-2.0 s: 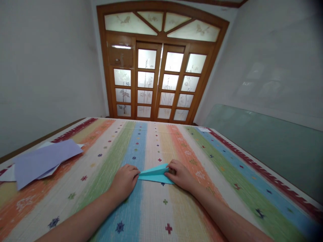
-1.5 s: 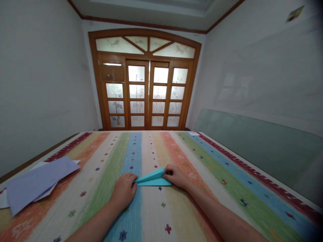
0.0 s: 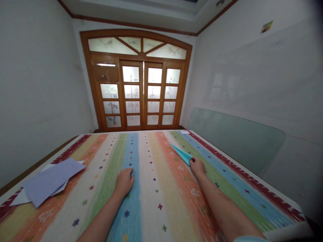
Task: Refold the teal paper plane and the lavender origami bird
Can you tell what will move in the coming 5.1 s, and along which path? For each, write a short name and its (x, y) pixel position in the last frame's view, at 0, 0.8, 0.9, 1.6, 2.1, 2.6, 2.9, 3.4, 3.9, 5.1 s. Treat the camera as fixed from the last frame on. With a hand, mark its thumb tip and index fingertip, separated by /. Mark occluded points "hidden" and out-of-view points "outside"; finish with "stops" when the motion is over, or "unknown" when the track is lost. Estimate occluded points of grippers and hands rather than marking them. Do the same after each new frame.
lavender origami paper: (52, 179) (52, 179) (52, 179) (52, 179) (52, 179) (52, 179) (52, 179) (52, 179) (55, 174) (144, 182)
left hand: (132, 175)/(134, 170) (133, 175)/(134, 173) (133, 175)/(135, 173) (131, 174)/(133, 174) (131, 174)/(133, 174) (130, 174)/(133, 174) (133, 175)/(134, 174) (86, 174)/(88, 173) (83, 159)/(82, 156) (127, 176)/(125, 168)
right hand: (191, 159)/(190, 159) (188, 161)/(194, 154) (184, 165)/(188, 157) (182, 168)/(185, 164) (182, 168)/(184, 163) (182, 168)/(184, 164) (182, 168)/(183, 164) (182, 168)/(183, 164) (181, 168)/(181, 165) (160, 173)/(158, 169)

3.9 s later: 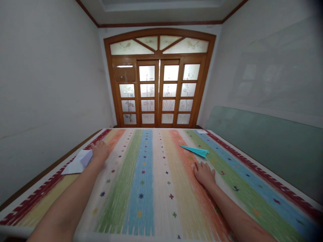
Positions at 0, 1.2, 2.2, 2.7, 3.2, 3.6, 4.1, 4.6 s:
lavender origami paper: (88, 157) (158, 174) (155, 180) (155, 180) (155, 180) (155, 180) (155, 181) (166, 159)
left hand: (108, 148)/(107, 145) (142, 167)/(140, 159) (144, 171)/(145, 164) (147, 176)/(145, 162) (146, 174)/(145, 163) (146, 174)/(144, 162) (145, 172)/(144, 161) (146, 169)/(146, 164)
right hand: (196, 167)/(196, 164) (173, 168)/(171, 165) (171, 174)/(168, 163) (169, 175)/(167, 165) (169, 176)/(166, 166) (168, 174)/(166, 163) (170, 177)/(169, 159) (182, 161)/(186, 152)

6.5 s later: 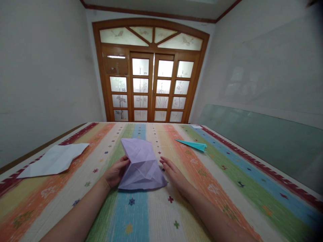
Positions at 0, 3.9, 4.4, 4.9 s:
lavender origami paper: (141, 165) (146, 175) stops
left hand: (131, 162)/(134, 156) (130, 165)/(130, 163) (130, 165)/(130, 163) (129, 168)/(129, 166)

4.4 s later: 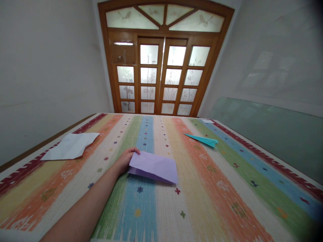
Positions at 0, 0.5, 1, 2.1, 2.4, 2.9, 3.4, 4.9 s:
lavender origami paper: (153, 167) (154, 169) (155, 171) (156, 171) (158, 173) (155, 174) (155, 175) (161, 175)
left hand: (138, 157)/(138, 154) (138, 159)/(137, 157) (139, 159)/(138, 158) (148, 163)/(152, 157) (154, 175)/(156, 164) (152, 173)/(155, 161) (153, 170)/(157, 164) (155, 178)/(163, 184)

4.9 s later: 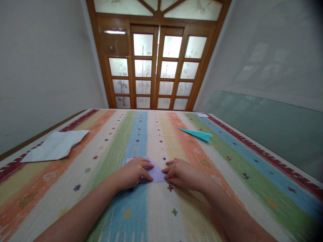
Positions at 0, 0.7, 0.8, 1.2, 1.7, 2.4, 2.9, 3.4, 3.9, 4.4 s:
lavender origami paper: (153, 172) (152, 172) (152, 172) (151, 172) (150, 173) (144, 152) (148, 159) (151, 173) (145, 173) (142, 175)
left hand: (147, 176)/(155, 181) (143, 176)/(153, 183) (143, 176)/(154, 184) (139, 173)/(147, 180) (148, 174)/(149, 174) (149, 165)/(147, 167) (144, 157)/(145, 162) (148, 170)/(150, 174) (145, 155)/(146, 163) (144, 155)/(144, 162)
right hand: (169, 182)/(165, 185) (176, 175)/(183, 182) (171, 167)/(176, 173) (159, 176)/(159, 169) (162, 176)/(159, 169) (159, 172)/(154, 172) (167, 160)/(165, 148) (162, 167)/(158, 156) (164, 171)/(153, 163) (163, 179)/(148, 176)

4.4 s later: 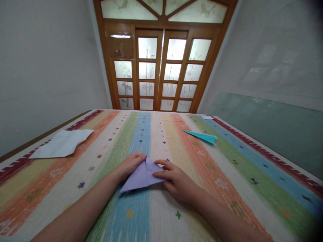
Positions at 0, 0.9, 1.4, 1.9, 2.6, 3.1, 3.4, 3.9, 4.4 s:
lavender origami paper: (145, 175) (147, 181) (147, 180) (148, 182) (148, 181) (154, 181) (155, 182) (156, 178) (155, 175)
left hand: (148, 155)/(147, 163) (147, 169)/(150, 170) (145, 166)/(147, 167) (151, 172)/(153, 173) (148, 168)/(148, 169) (153, 180)/(153, 174) (152, 193)/(154, 179) (148, 188)/(157, 175) (145, 177)/(157, 168)
right hand: (166, 180)/(152, 176) (164, 186)/(161, 189) (174, 186)/(176, 193) (172, 184)/(173, 191) (165, 182)/(164, 184) (165, 181)/(161, 179) (164, 177)/(161, 177) (167, 166)/(164, 165) (161, 182)/(157, 168)

